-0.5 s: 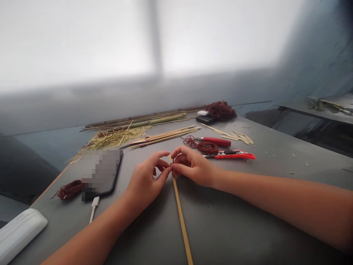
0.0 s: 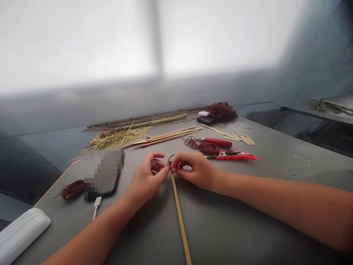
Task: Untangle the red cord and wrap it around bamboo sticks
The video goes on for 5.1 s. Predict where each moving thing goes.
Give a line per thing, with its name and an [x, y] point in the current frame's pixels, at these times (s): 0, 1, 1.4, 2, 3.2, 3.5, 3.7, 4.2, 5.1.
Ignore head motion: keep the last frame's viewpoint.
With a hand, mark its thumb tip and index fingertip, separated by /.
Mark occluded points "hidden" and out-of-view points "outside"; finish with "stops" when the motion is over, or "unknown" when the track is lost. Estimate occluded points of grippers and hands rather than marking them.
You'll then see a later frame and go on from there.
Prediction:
short red cord: [170, 164] [171, 167] [172, 170] [172, 172] [169, 166] [168, 163] [167, 164] [175, 165] [175, 172]
left hand: [170, 167]/[165, 158] [170, 169]/[170, 163] [170, 169]/[171, 165] [173, 169]/[170, 165] [162, 166]/[159, 162] [157, 167]/[154, 163] [157, 165]/[154, 162] [170, 169]/[169, 168] [173, 172]/[170, 173]
right hand: [174, 169]/[174, 170] [173, 169]/[173, 173] [175, 174]/[173, 173] [174, 171]/[170, 175] [178, 163]/[173, 169] [182, 161]/[178, 168] [182, 163]/[179, 171] [172, 163]/[173, 155] [177, 174]/[171, 172]

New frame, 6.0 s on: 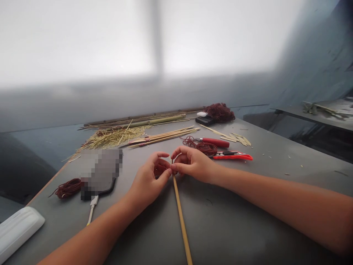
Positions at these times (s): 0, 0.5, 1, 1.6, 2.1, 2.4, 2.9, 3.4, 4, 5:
left hand: [174, 170]/[169, 158] [174, 165]/[163, 163] [173, 165]/[163, 165] [173, 167]/[164, 167] [171, 166]/[169, 166] [170, 166]/[169, 170] [172, 164]/[170, 170] [172, 166]/[169, 170] [162, 168]/[163, 166] [175, 171]/[168, 173]
right hand: [168, 169]/[171, 161] [174, 166]/[172, 167] [173, 165]/[168, 169] [173, 166]/[170, 169] [171, 163]/[174, 171] [172, 163]/[174, 170] [175, 165]/[173, 168] [175, 169]/[175, 172] [190, 167]/[193, 170] [173, 175]/[168, 172]

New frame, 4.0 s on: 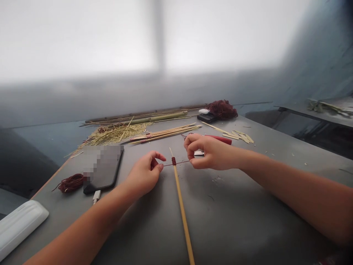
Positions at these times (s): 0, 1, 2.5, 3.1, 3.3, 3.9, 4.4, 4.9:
left hand: [163, 164]/[164, 162] [177, 166]/[170, 168] [172, 158]/[164, 155] [176, 160]/[166, 156] [176, 161]/[165, 157] [170, 162]/[167, 151] [172, 164]/[170, 154] [173, 165]/[172, 156]
right hand: [192, 163]/[195, 166] [175, 170]/[170, 167] [175, 167]/[177, 156] [175, 161]/[172, 164] [173, 162]/[169, 164] [172, 162]/[173, 166] [177, 168]/[173, 169] [176, 165]/[172, 168]

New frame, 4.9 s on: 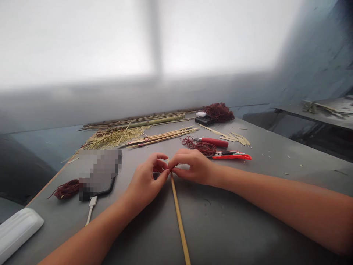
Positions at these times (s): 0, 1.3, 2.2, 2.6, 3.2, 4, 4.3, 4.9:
left hand: [170, 170]/[169, 161] [157, 174]/[166, 177] [171, 174]/[172, 175] [171, 169]/[171, 169] [167, 169]/[167, 167] [164, 165]/[166, 161] [170, 173]/[170, 158] [171, 169]/[166, 153]
right hand: [173, 170]/[169, 172] [173, 166]/[175, 168] [174, 168]/[172, 168] [177, 173]/[168, 174] [174, 166]/[173, 167] [174, 170]/[170, 174] [174, 168]/[169, 171] [174, 173]/[172, 163]

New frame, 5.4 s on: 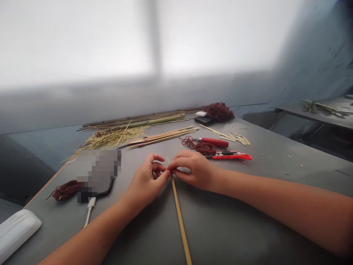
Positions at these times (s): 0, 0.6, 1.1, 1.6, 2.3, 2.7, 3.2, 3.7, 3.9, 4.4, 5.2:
pointed bamboo stick: [179, 213] [179, 214] [179, 213] [179, 214] [180, 212] [181, 212] [180, 207] [178, 206] [179, 205] [180, 205] [159, 205]
short red cord: [171, 172] [171, 171] [171, 172] [170, 170] [171, 167] [173, 166] [172, 160] [170, 162] [170, 162] [171, 162] [179, 154]
left hand: [172, 171]/[164, 163] [168, 170]/[164, 160] [169, 171]/[165, 162] [168, 170]/[167, 164] [160, 176]/[165, 180] [163, 177]/[166, 180] [177, 175]/[169, 176] [182, 180]/[173, 180] [182, 181]/[172, 182] [187, 187]/[175, 186] [170, 159]/[169, 164]
right hand: [173, 170]/[170, 173] [170, 171]/[172, 176] [172, 171]/[169, 174] [173, 169]/[172, 171] [173, 162]/[177, 159] [174, 161]/[178, 158] [175, 151]/[181, 153] [173, 161]/[179, 159] [175, 167]/[179, 167] [171, 164]/[177, 160] [170, 156]/[175, 161]

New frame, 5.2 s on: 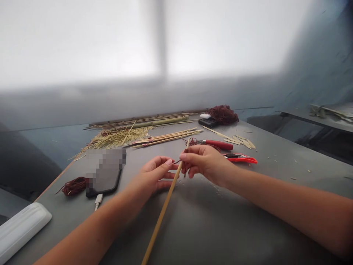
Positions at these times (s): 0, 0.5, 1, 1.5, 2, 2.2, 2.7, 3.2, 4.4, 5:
pointed bamboo stick: [166, 202] [168, 204] [161, 204] [165, 206] [164, 207] [163, 208] [165, 207] [165, 207] [160, 198] [194, 125]
short red cord: [185, 154] [182, 160] [182, 159] [184, 174] [183, 175] hidden hidden hidden [173, 156] [217, 108]
red utility knife: [237, 159] [237, 159] [237, 159] [237, 159] [237, 159] [237, 159] [237, 159] [237, 159] [233, 176] [235, 155]
left hand: [177, 158]/[175, 164] [186, 167]/[181, 186] [183, 165]/[180, 185] [188, 173]/[191, 183] [189, 174]/[191, 184] [187, 175]/[191, 186] [187, 174]/[190, 185] [187, 175]/[187, 189] [177, 164]/[178, 175] [200, 131]/[202, 150]
right hand: [176, 156]/[181, 161] [173, 167]/[179, 171] [183, 165]/[178, 167] [183, 173]/[182, 179] [182, 174]/[184, 180] [182, 173]/[184, 180] [183, 171]/[184, 178] [181, 173]/[183, 179] [212, 169]/[225, 163] [247, 161]/[219, 169]

